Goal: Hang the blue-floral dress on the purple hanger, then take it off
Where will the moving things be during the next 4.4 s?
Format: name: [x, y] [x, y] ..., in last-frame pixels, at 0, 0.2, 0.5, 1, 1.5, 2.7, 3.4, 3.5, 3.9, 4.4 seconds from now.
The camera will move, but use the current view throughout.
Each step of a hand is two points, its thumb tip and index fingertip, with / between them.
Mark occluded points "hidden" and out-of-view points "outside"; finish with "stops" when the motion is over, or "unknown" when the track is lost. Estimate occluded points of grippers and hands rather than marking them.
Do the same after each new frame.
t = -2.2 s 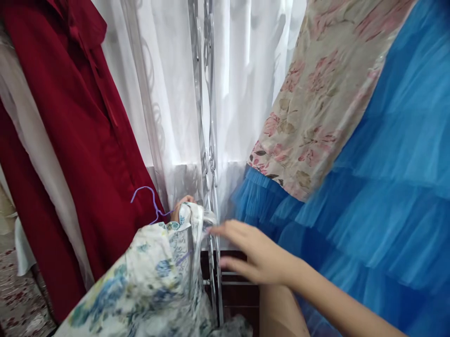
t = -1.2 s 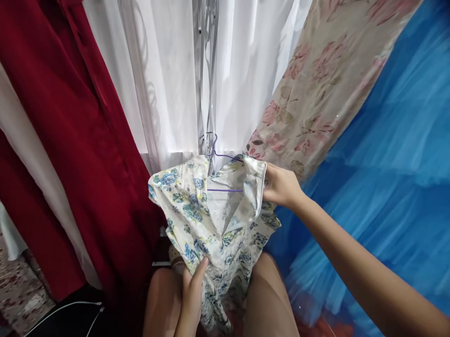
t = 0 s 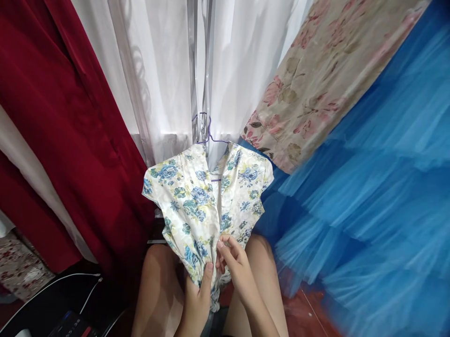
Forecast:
white dress with blue flowers: [207, 215] [206, 218] [203, 219] [208, 210] [204, 208] [223, 207] [229, 196] [235, 193] [232, 216] [248, 224]
left hand: [210, 265]/[206, 251] [209, 267]/[206, 253] [192, 261]/[176, 248] [209, 258]/[214, 263] [209, 260]/[216, 262] [172, 183]/[172, 186] [205, 199]/[208, 201] [226, 201]/[230, 202] [241, 194]/[247, 200] [255, 191]/[246, 202]
right hand: [219, 242]/[218, 247] [216, 241]/[215, 246] [215, 246]/[216, 258] [216, 247]/[219, 264] [214, 154]/[219, 155] [236, 194]/[237, 201] [221, 225]/[218, 212] [220, 227]/[214, 209] [241, 229]/[231, 220] [260, 220]/[249, 208]

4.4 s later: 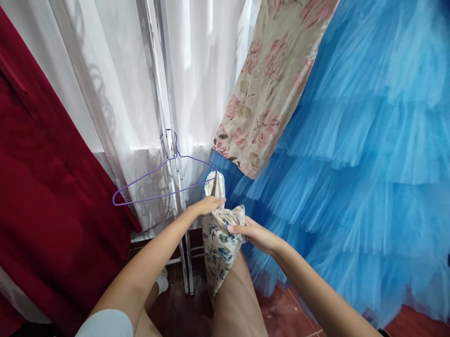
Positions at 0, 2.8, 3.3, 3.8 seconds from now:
white dress with blue flowers: [221, 234] [181, 228] stops
right hand: [228, 230]/[219, 218] [224, 177]/[211, 183] unknown

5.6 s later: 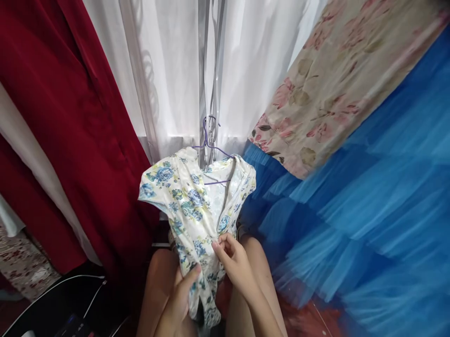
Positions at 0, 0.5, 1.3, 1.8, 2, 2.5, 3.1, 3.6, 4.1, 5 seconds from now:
white dress with blue flowers: [198, 220] [204, 217] [207, 212] [207, 210] [207, 202] [216, 228] [231, 269] [241, 227] [240, 204] [210, 216]
right hand: [215, 245]/[218, 249] [212, 258]/[220, 271] [205, 162]/[208, 170] [210, 174]/[215, 181] [210, 186]/[215, 192] [226, 213]/[231, 220] [243, 227]/[242, 233] [245, 157]/[242, 159] [240, 161]/[238, 158] [234, 162]/[225, 156]

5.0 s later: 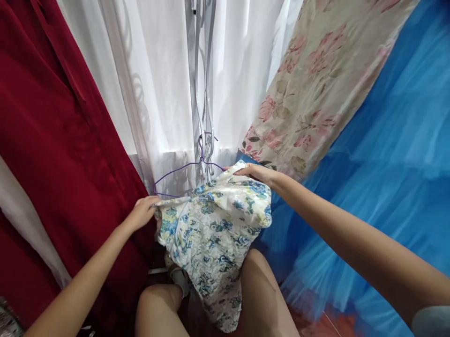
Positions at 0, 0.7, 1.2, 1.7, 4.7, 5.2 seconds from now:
white dress with blue flowers: [214, 234] [203, 218] [215, 232] [228, 215] [208, 234] [209, 235]
purple wire hanger: [200, 175] [200, 175] [200, 175] [210, 162] [222, 173] [222, 173]
left hand: [155, 207]/[160, 207] [177, 164]/[170, 169] [159, 192]/[159, 197] [171, 196]/[171, 199] [209, 286]/[203, 276] [204, 288]/[196, 271]

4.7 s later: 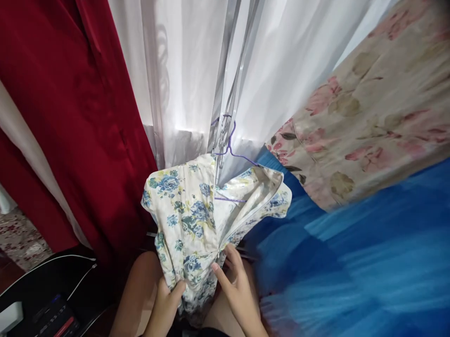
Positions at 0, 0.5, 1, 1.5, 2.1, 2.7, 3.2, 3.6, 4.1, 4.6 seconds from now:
white dress with blue flowers: [200, 229] [200, 232] [216, 225] [212, 220] [216, 229] [215, 214] [234, 230] [240, 250] [226, 308] [229, 306]
left hand: [186, 280]/[184, 266] [180, 280]/[178, 259] [209, 273]/[210, 275] [221, 282]/[225, 285] [224, 188]/[230, 187] [168, 150]/[168, 152] [199, 208]/[198, 210] [238, 238]/[239, 238] [209, 312]/[216, 300] [184, 273]/[174, 267]
right hand: [219, 267]/[227, 244] [215, 260]/[214, 272] [212, 277]/[213, 291] [229, 177]/[228, 184] [229, 193]/[230, 201] [225, 206]/[228, 215] [248, 238]/[251, 249] [234, 256]/[235, 243] [227, 283]/[225, 289] [272, 312]/[259, 285]

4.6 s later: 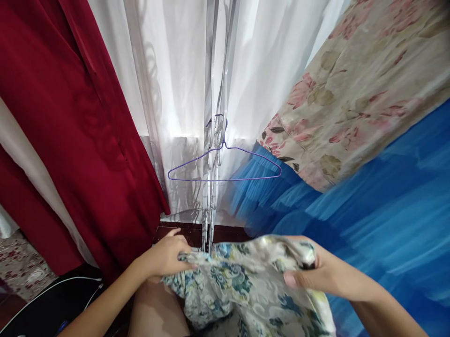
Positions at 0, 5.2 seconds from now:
white dress with blue flowers: [246, 290] [196, 235]
left hand: [198, 269]/[187, 265] [180, 275]/[186, 264]
right hand: [286, 284]/[271, 264] [223, 245]/[219, 249]

